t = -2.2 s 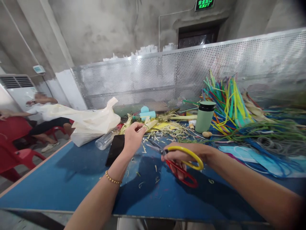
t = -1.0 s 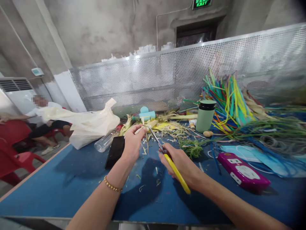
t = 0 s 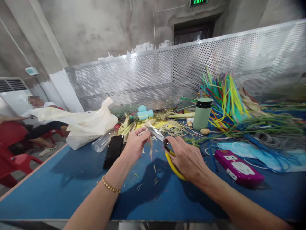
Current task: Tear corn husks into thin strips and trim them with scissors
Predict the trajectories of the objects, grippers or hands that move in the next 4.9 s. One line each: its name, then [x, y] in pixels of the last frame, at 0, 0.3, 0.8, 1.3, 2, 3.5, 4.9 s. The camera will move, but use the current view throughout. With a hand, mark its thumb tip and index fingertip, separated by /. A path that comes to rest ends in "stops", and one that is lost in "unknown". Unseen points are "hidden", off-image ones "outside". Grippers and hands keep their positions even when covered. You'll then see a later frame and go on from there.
scissors with yellow and red handles: [167, 148] [168, 148] [168, 148] [178, 138] [183, 139] [198, 145] [198, 145]
small pale corn husk piece: [150, 135] [150, 135] [150, 135] [148, 134] [149, 130] [161, 143] [161, 144]
left hand: [153, 133]/[152, 133] [153, 134]/[153, 133] [153, 134]/[154, 133] [151, 133]/[152, 130] [152, 133]/[153, 130] [166, 144]/[163, 143] [162, 141]/[159, 139]
right hand: [168, 150]/[168, 143] [168, 149]/[168, 142] [168, 150]/[168, 142] [177, 138]/[177, 134] [184, 140]/[184, 137] [182, 122]/[181, 126] [167, 149]/[168, 154]

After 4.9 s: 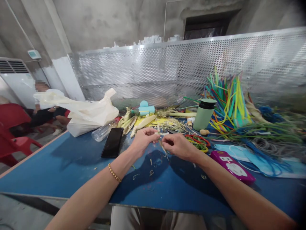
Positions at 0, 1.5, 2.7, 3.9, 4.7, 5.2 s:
scissors with yellow and red handles: [195, 142] [195, 142] [192, 141] [181, 141] [179, 140] [179, 139]
small pale corn husk piece: [160, 139] [152, 131] [155, 134] [150, 131] [150, 133] [150, 134]
left hand: [161, 136]/[158, 134] [153, 127]/[150, 125] [159, 134]/[156, 133] [155, 129]/[154, 130] stops
right hand: [165, 144]/[165, 149] [167, 139]/[165, 141] [196, 141]/[189, 134] [171, 143]/[169, 137] [169, 143]/[167, 137] [168, 142]/[168, 138]

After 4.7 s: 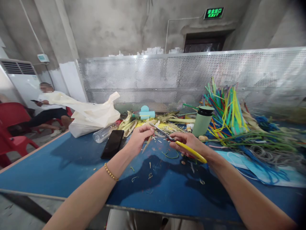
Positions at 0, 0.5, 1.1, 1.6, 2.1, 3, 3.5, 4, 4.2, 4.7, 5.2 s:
scissors with yellow and red handles: [179, 143] [178, 142] [182, 138] [178, 140] [177, 141] [186, 144] [189, 147] [201, 150] stops
small pale corn husk piece: [151, 135] [151, 136] [152, 136] [151, 132] [151, 132] [155, 138] [156, 139] [161, 143] [160, 144] [159, 147] [160, 145]
left hand: [156, 131]/[155, 132] [156, 131]/[155, 132] [156, 131]/[156, 130] [156, 132]/[155, 132] [156, 135]/[157, 132] [159, 133]/[157, 130] [160, 134]/[159, 132] [165, 139]/[164, 135] [165, 140]/[164, 137] [165, 141]/[163, 139] [166, 141]/[163, 136]
right hand: [169, 146]/[167, 140] [168, 145]/[168, 141] [175, 136]/[180, 136] [170, 143]/[172, 134] [170, 146]/[170, 136] [186, 143]/[186, 141] [182, 135]/[181, 134] [166, 138]/[164, 140] stops

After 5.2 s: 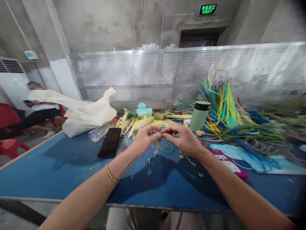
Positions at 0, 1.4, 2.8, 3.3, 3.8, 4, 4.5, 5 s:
scissors with yellow and red handles: [201, 143] [201, 143] [201, 143] [188, 139] [207, 121] [197, 126] [173, 139] [170, 140]
small pale corn husk piece: [159, 141] [157, 141] [149, 136] [150, 137] [148, 134] [145, 124] [143, 120] [142, 121]
left hand: [165, 136]/[162, 131] [161, 133]/[159, 136] [153, 128]/[151, 133] [154, 130]/[152, 133] [150, 126]/[148, 129] [145, 122]/[143, 125] [145, 120]/[144, 119] [146, 120]/[145, 120]
right hand: [165, 134]/[164, 136] [162, 134]/[164, 140] [194, 142]/[188, 138] [192, 139]/[186, 134] [188, 120]/[192, 117] [177, 124]/[178, 122] [157, 140]/[165, 143] [157, 139]/[165, 144]

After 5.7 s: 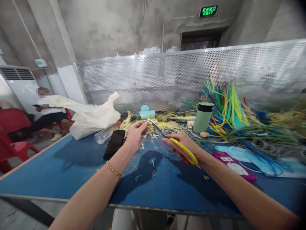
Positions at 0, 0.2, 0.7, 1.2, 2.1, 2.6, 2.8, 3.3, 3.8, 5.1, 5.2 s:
scissors with yellow and red handles: [173, 142] [173, 141] [188, 128] [173, 139] [181, 140] [178, 141] [177, 141] [178, 141] [180, 141] [191, 134] [190, 133]
small pale corn husk piece: [146, 123] [147, 123] [157, 144] [161, 145] [152, 128] [153, 130] stops
left hand: [150, 123]/[148, 122] [150, 123]/[148, 122] [166, 139]/[163, 130] [170, 149]/[169, 135] [156, 129]/[155, 131] [157, 132]/[157, 134] [156, 132]/[157, 134] [156, 132]/[157, 133] [156, 132]/[156, 134] [158, 131]/[158, 132] [157, 130]/[158, 132]
right hand: [161, 141]/[171, 147] [161, 140]/[170, 147] [177, 128]/[178, 121] [165, 146]/[163, 136] [170, 141]/[170, 141] [167, 144]/[167, 145] [167, 144]/[166, 144] [167, 141]/[166, 145] [169, 140]/[171, 147] [180, 132]/[187, 135] [180, 132]/[186, 134]

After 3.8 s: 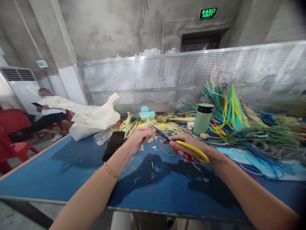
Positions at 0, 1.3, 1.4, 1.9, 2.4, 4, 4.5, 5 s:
scissors with yellow and red handles: [178, 143] [190, 135] [189, 135] [175, 143] [175, 143] [215, 152] stops
small pale corn husk piece: [153, 133] [155, 131] [154, 132] [154, 132] [154, 133] [152, 150] stops
left hand: [155, 133]/[155, 135] [157, 132]/[157, 134] [156, 131]/[157, 134] [156, 131]/[157, 134] [157, 132]/[156, 135] [151, 142]/[153, 142] unknown
right hand: [168, 142]/[170, 149] [179, 134]/[186, 136] [179, 133]/[185, 135] [164, 144]/[168, 145] [165, 142]/[167, 144] [173, 140]/[174, 142] [169, 138]/[170, 137] unknown

